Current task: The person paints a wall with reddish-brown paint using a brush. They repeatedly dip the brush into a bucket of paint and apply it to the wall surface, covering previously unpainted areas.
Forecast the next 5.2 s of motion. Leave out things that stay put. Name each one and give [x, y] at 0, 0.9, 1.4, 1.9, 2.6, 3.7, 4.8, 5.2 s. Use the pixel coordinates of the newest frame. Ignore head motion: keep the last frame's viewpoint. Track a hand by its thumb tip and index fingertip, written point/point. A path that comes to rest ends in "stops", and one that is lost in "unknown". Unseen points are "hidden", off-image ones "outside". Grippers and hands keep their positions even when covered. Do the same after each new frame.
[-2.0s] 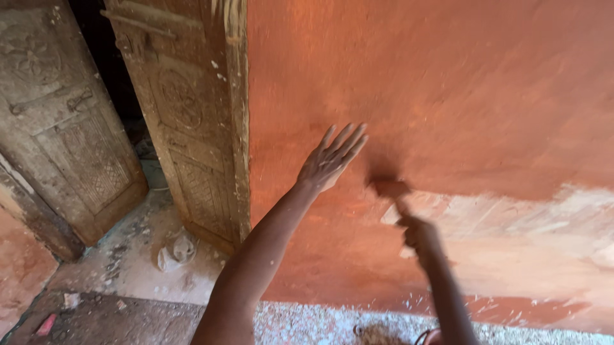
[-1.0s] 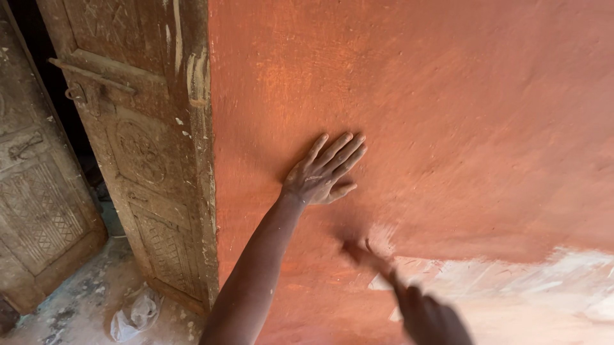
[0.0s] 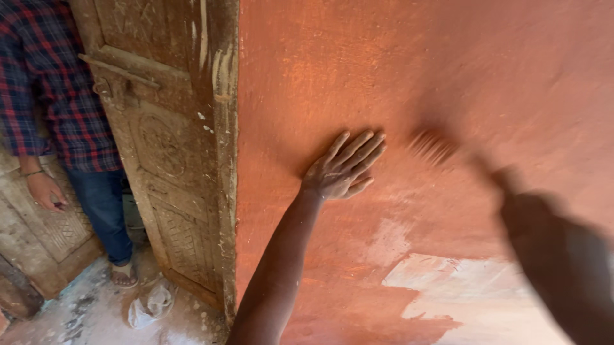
wide paintbrush coated in reddish-brown paint: [470, 161] [466, 326] outside outside outside outside [498, 285] [464, 293]
left hand: [375, 178]/[383, 143] [371, 151]/[377, 108] outside/[412, 323] outside outside [382, 285]/[384, 262] [378, 279]/[385, 248] [373, 279]/[380, 250]
right hand: [453, 248]/[431, 218] outside outside outside outside outside [496, 287]/[501, 283] [461, 296]/[465, 296]

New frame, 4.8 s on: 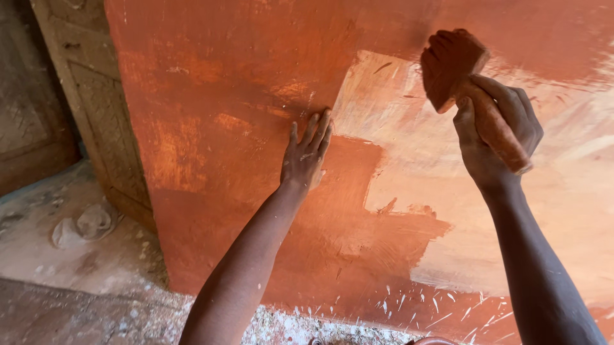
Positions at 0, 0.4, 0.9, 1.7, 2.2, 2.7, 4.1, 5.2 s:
wide paintbrush coated in reddish-brown paint: [466, 91] [422, 142] [386, 227] [368, 254] [333, 232] [361, 221] [359, 233] [375, 212]
left hand: [324, 172]/[330, 120] [319, 174]/[325, 125] [311, 213]/[320, 152] [305, 215]/[314, 152] [298, 190]/[312, 155] [287, 183]/[314, 151] [285, 181]/[311, 142] [306, 169]/[323, 137]
right hand: [464, 96]/[471, 85] [419, 151]/[421, 143] [385, 243]/[391, 228] [365, 271]/[374, 256] [328, 251]/[338, 238] [387, 240]/[355, 228] [374, 252]/[358, 244] [398, 237]/[374, 224]

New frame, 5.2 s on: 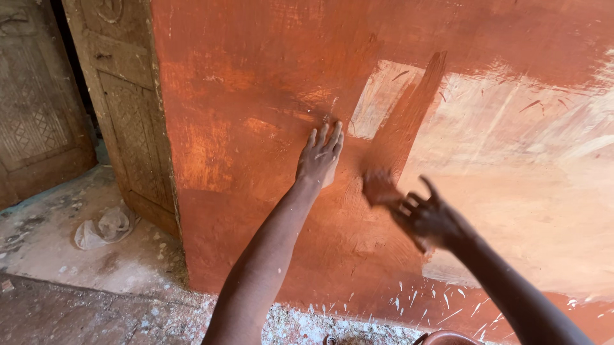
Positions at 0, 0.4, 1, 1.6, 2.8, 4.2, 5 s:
wide paintbrush coated in reddish-brown paint: [391, 200] [416, 136] [419, 129] [439, 81] [418, 102] [384, 155] [382, 166]
left hand: [325, 162]/[341, 131] [320, 162]/[339, 130] [312, 164]/[339, 132] [309, 162]/[338, 130] [308, 163]/[339, 132] [303, 161]/[337, 130] [302, 161]/[337, 132]
right hand: [414, 223]/[391, 211] [447, 166]/[411, 139] [456, 146]/[441, 115] [446, 118]/[425, 89] [428, 131]/[409, 107] [404, 174]/[378, 155] [397, 178]/[380, 166]

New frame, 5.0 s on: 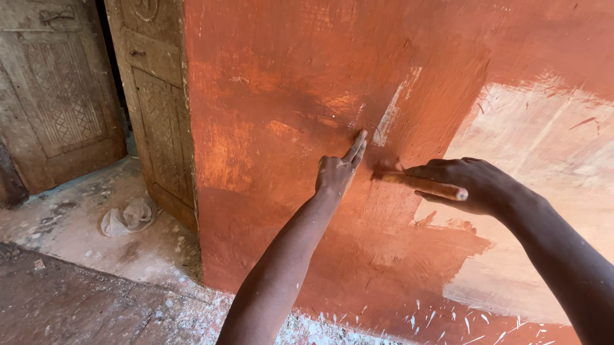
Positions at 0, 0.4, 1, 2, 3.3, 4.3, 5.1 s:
wide paintbrush coated in reddish-brown paint: [408, 179] [457, 68] [450, 103] [409, 81] [432, 165] [368, 123] [365, 125]
left hand: [321, 166]/[360, 139] [325, 164]/[363, 138] [328, 166]/[365, 137] [330, 169]/[364, 136] [336, 164]/[365, 137] [317, 182]/[331, 146] [318, 186]/[333, 148]
right hand: [423, 194]/[404, 179] [491, 108]/[460, 77] [465, 117]/[452, 95] [451, 91]/[402, 86] [453, 175]/[420, 163] [407, 134]/[366, 133] [395, 136]/[365, 134]

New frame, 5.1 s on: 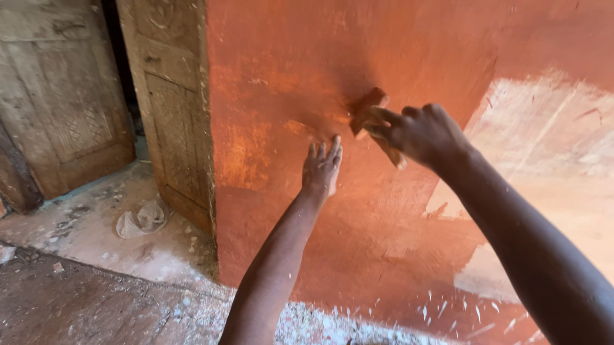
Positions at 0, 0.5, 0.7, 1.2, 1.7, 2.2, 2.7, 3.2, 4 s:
wide paintbrush coated in reddish-brown paint: [372, 120] [367, 135] [361, 140] [268, 107] [389, 137] [237, 102] [352, 156] [233, 128] [221, 144]
left hand: [327, 182]/[339, 144] [388, 185]/[361, 142] [374, 163]/[358, 138] [271, 115]/[272, 115] [396, 161]/[398, 151] [258, 116]/[262, 106] [351, 177]/[353, 170] [232, 138]/[239, 135] [226, 167]/[226, 150]
right hand: [402, 129]/[372, 129] [367, 161]/[372, 141] [356, 161]/[366, 136] [378, 194]/[386, 171] [396, 194]/[406, 177] [399, 196]/[408, 179] [380, 193]/[390, 176] [350, 182]/[357, 159] [337, 185]/[345, 170]

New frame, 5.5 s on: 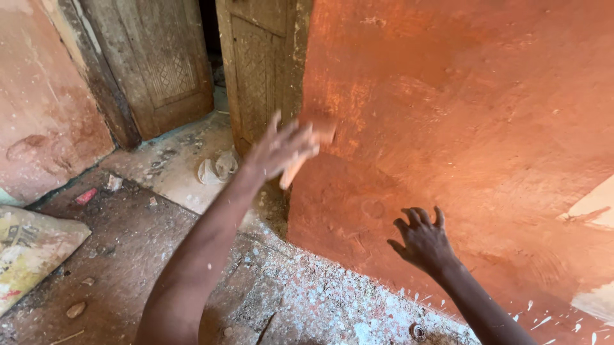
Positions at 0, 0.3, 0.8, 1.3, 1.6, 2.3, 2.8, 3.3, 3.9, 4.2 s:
wide paintbrush coated in reddish-brown paint: [309, 146] [357, 49] [422, 159] [476, 125] [525, 163] [456, 198] [515, 158] [607, 150] [499, 200] outside
left hand: [307, 156]/[303, 123] [353, 83]/[362, 64] [398, 175]/[426, 171] [461, 157]/[490, 147] [497, 190]/[524, 163] [464, 157]/[456, 151] [448, 166]/[436, 163] [413, 169]/[431, 149] [412, 186]/[429, 177] [417, 187]/[428, 183]
right hand: [390, 241]/[397, 220] [411, 231]/[420, 213] [414, 226]/[424, 209] [434, 234]/[494, 191] [498, 194]/[536, 174] [458, 231]/[447, 210] [501, 211]/[496, 186] [582, 211]/[592, 175] [523, 244]/[500, 217] [610, 226]/outside

